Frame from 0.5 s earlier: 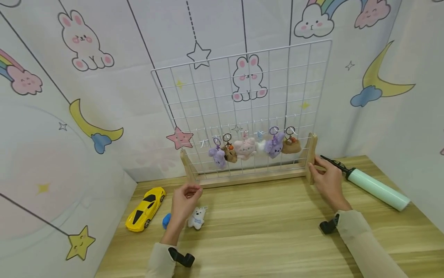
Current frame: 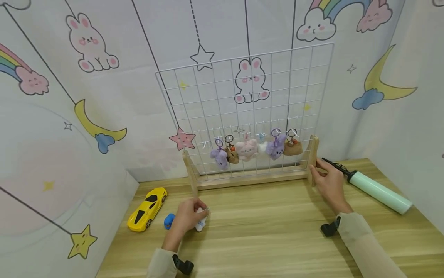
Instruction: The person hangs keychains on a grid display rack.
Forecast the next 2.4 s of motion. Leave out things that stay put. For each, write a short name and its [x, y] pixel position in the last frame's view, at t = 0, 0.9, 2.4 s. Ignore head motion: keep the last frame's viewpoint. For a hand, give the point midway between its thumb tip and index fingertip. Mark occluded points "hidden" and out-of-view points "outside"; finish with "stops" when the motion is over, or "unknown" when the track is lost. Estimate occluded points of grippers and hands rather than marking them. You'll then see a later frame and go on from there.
white plush bear keychain: [201, 222] [207, 211] [208, 165]
left hand: [204, 208] [207, 195] [199, 151]

